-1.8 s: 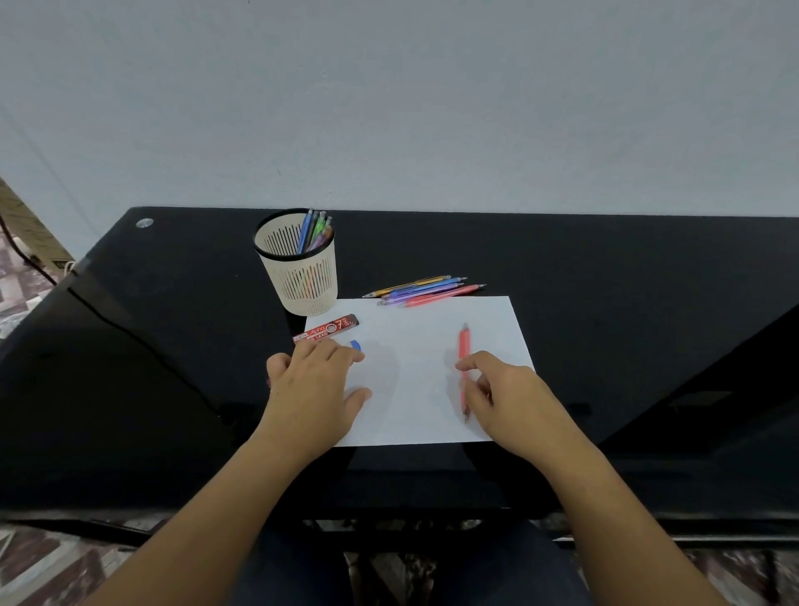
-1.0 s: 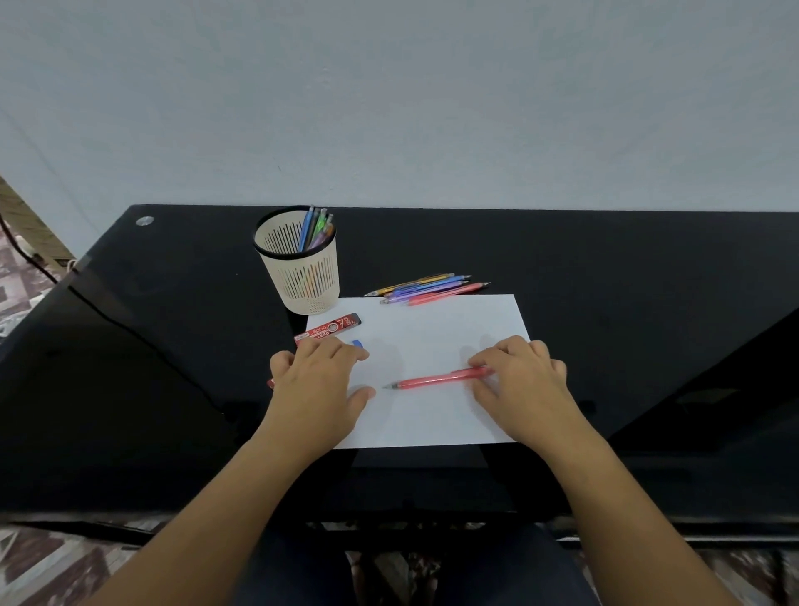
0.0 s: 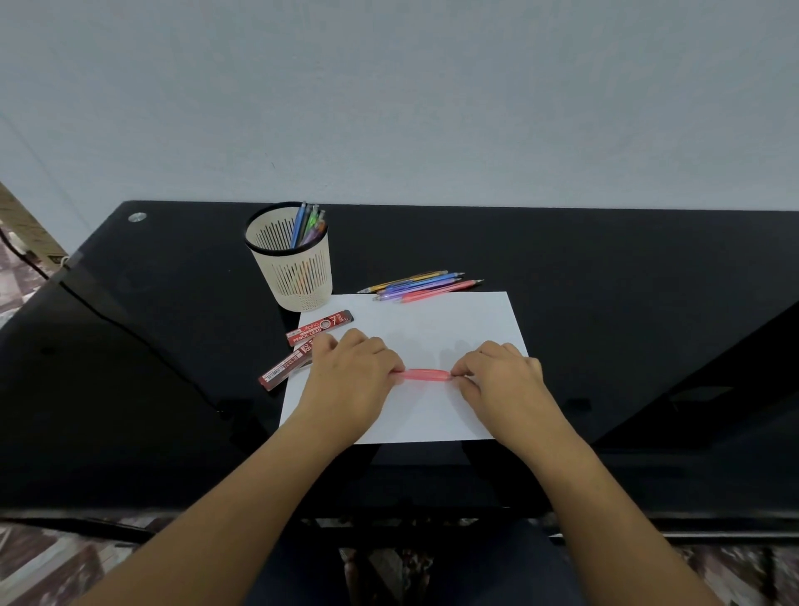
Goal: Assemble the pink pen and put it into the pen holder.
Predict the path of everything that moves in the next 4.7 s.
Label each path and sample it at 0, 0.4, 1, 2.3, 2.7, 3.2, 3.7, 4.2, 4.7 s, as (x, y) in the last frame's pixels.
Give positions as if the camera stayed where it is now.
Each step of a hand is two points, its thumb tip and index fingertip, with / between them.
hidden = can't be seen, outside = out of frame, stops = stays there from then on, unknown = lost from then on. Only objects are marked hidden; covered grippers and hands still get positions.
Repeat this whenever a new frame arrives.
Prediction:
pink mechanical pen: (402, 375) (374, 359) (379, 364) (392, 389) stops
red lead refill case: (288, 364) (288, 364) (288, 364) (293, 351) (287, 356) (365, 361) (390, 362) (386, 358) (389, 345)
left hand: (402, 360)/(404, 355) (370, 350)/(373, 344) (376, 355)/(378, 347) (314, 346)/(297, 323) (305, 353)/(290, 338) (365, 377)/(368, 351) (377, 372)/(387, 352) (373, 365)/(385, 345) (346, 377)/(383, 335)
right hand: (457, 367)/(448, 365) (463, 368)/(457, 366) (466, 371)/(453, 365) (416, 365)/(415, 351) (406, 371)/(406, 356) (399, 367)/(401, 324) (414, 369)/(407, 343) (423, 349)/(409, 330) (424, 351)/(419, 336)

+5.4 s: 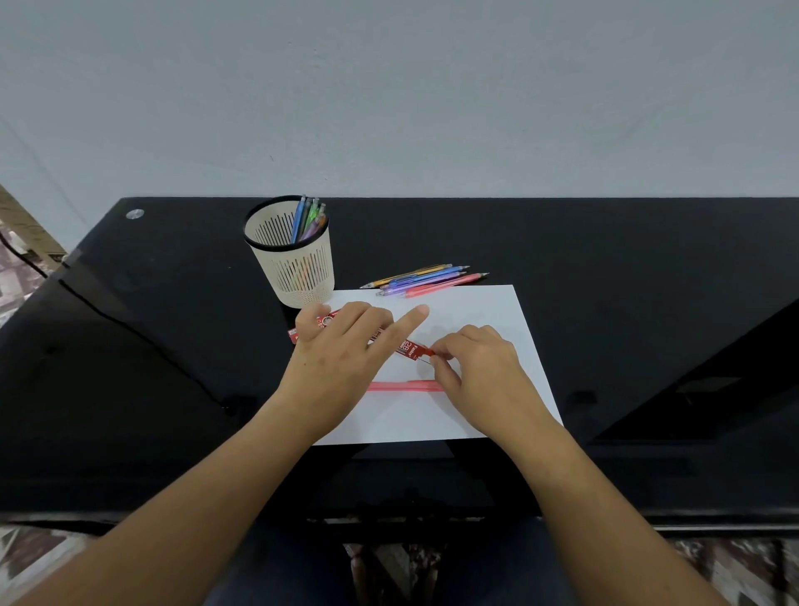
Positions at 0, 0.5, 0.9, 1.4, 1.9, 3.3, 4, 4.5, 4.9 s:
red lead refill case: (401, 345) (384, 349) (380, 340) (380, 340) (386, 337) (409, 340) (347, 338) (332, 343) (320, 348)
left hand: (354, 355)/(406, 299) (363, 362)/(375, 337) (368, 353)/(371, 329) (375, 345)/(378, 318) (381, 344)/(384, 317) (400, 358)/(404, 334) (344, 336)/(341, 321) (382, 346)/(383, 326) (430, 356)/(427, 355)
right hand: (427, 350)/(425, 339) (456, 363)/(439, 339) (452, 354)/(441, 337) (462, 341)/(445, 326) (475, 338)/(451, 317) (430, 342)/(439, 313) (469, 347)/(465, 335) (457, 361)/(454, 353) (455, 356)/(448, 353)

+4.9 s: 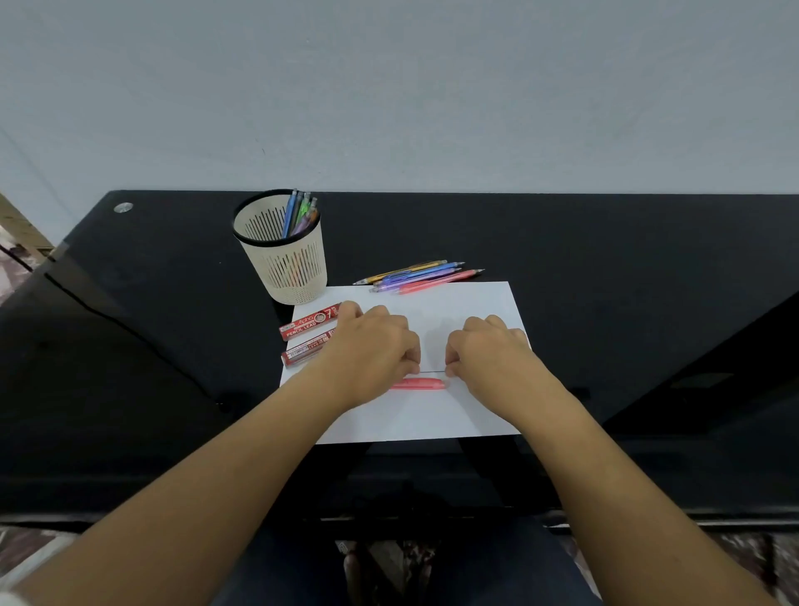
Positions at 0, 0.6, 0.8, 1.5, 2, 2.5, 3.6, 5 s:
pink mechanical pen: (398, 384) (398, 384) (398, 384) (398, 384) (398, 384) (398, 384) (375, 376) (357, 337)
thin pencil lead: (433, 371) (434, 369) (433, 369) (429, 368) (431, 361) (419, 363) (473, 353) (438, 340)
left hand: (423, 354)/(421, 353) (426, 359)/(415, 356) (422, 350)/(418, 353) (426, 349)/(418, 357) (430, 350)/(426, 351) (421, 346)/(415, 350) (381, 358)/(373, 356) (355, 338)/(361, 327)
right hand: (448, 354)/(442, 351) (456, 356)/(444, 351) (449, 353)/(447, 359) (428, 360)/(444, 357) (437, 350)/(446, 349) (433, 367)/(436, 356) (481, 339)/(477, 336) (444, 331)/(446, 335)

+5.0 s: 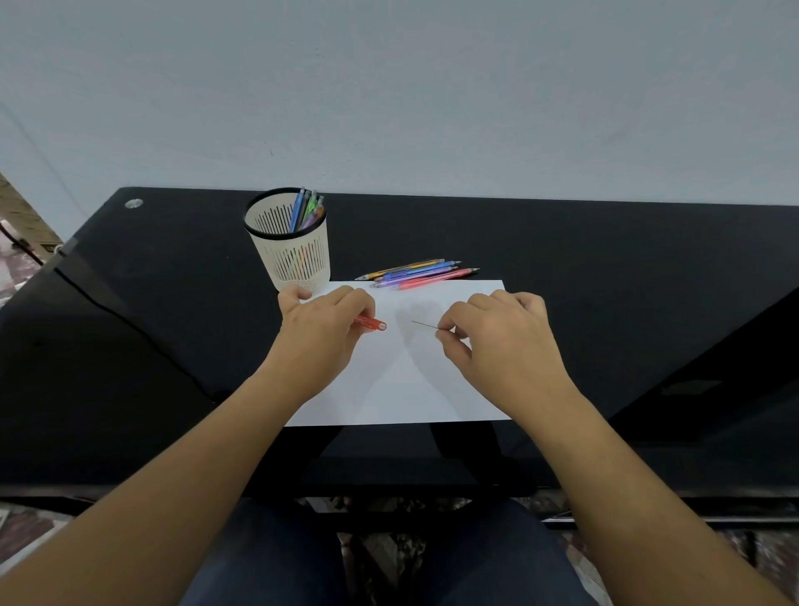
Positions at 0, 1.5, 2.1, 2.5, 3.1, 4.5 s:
pink mechanical pen: (362, 320) (379, 323) (369, 317) (365, 322) (370, 331) (370, 334)
thin pencil lead: (436, 327) (420, 332) (410, 302) (409, 298) (429, 319) (430, 335)
left hand: (357, 328)/(363, 317) (353, 335)/(380, 307) (352, 320)/(367, 286) (358, 317)/(363, 295) (360, 332)/(370, 310) (365, 334)/(379, 312)
right hand: (441, 321)/(443, 325) (426, 330)/(433, 338) (446, 338)/(455, 300) (449, 338)/(457, 309) (441, 334)/(449, 309) (449, 331)/(441, 322)

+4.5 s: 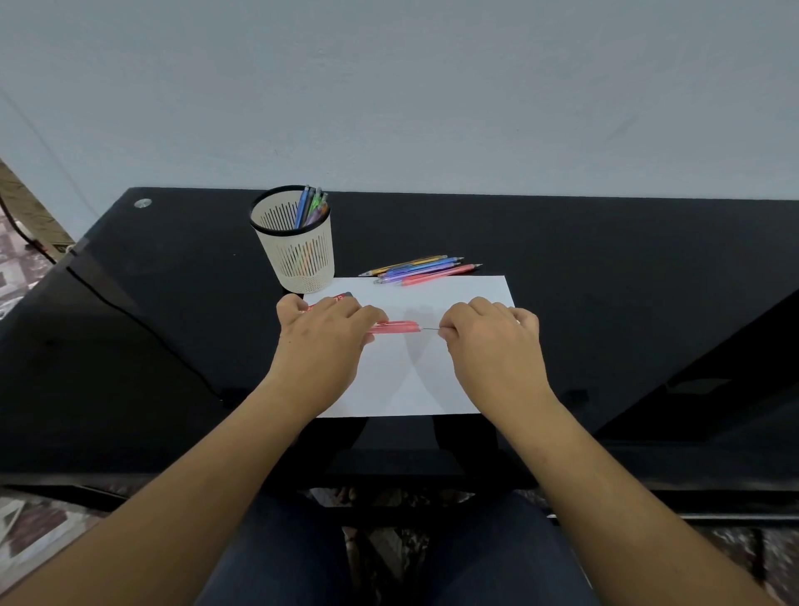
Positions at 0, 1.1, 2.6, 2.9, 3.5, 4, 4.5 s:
pink mechanical pen: (373, 327) (373, 331) (382, 338) (380, 336) (370, 329) (359, 328) (357, 330)
thin pencil lead: (432, 329) (429, 335) (433, 341) (430, 344) (431, 340) (440, 341) (424, 345)
left hand: (369, 328)/(382, 307) (363, 327)/(377, 316) (378, 328)/(389, 321) (373, 331)/(385, 322) (364, 326)/(375, 316) (330, 327)/(355, 317) (334, 330)/(352, 324)
right hand: (451, 324)/(444, 316) (447, 326)/(440, 324) (448, 335)/(442, 333) (447, 335)/(438, 334) (449, 332)/(446, 331) (467, 346)/(461, 335) (447, 341)/(443, 337)

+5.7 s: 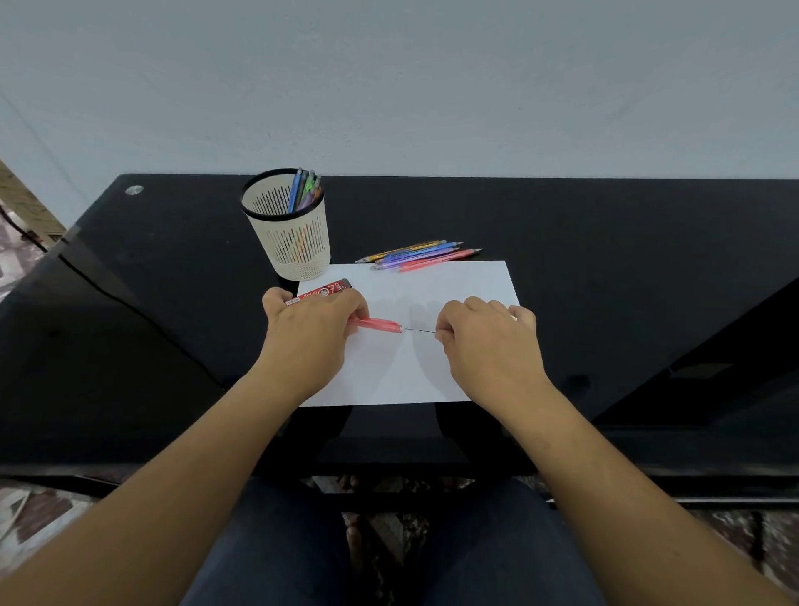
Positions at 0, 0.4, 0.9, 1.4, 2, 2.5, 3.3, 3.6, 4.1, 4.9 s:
pink mechanical pen: (361, 322) (360, 322) (364, 324) (373, 324) (374, 326) (376, 333) stops
left hand: (347, 319)/(362, 308) (347, 319)/(363, 308) (352, 317)/(369, 308) (367, 318)/(377, 307) (369, 320)/(380, 308) (369, 324)/(383, 317) (367, 322)/(380, 316) (369, 323)/(383, 318) (376, 323)/(387, 320) (375, 325)/(385, 320)
right hand: (445, 323)/(440, 319) (446, 324)/(442, 322) (439, 326)/(437, 322) (437, 324)/(431, 321) (428, 325)/(424, 323) (418, 330)/(423, 317) (417, 333)/(428, 322) (418, 332)/(433, 322) (415, 345)/(428, 328) (429, 333)/(429, 329)

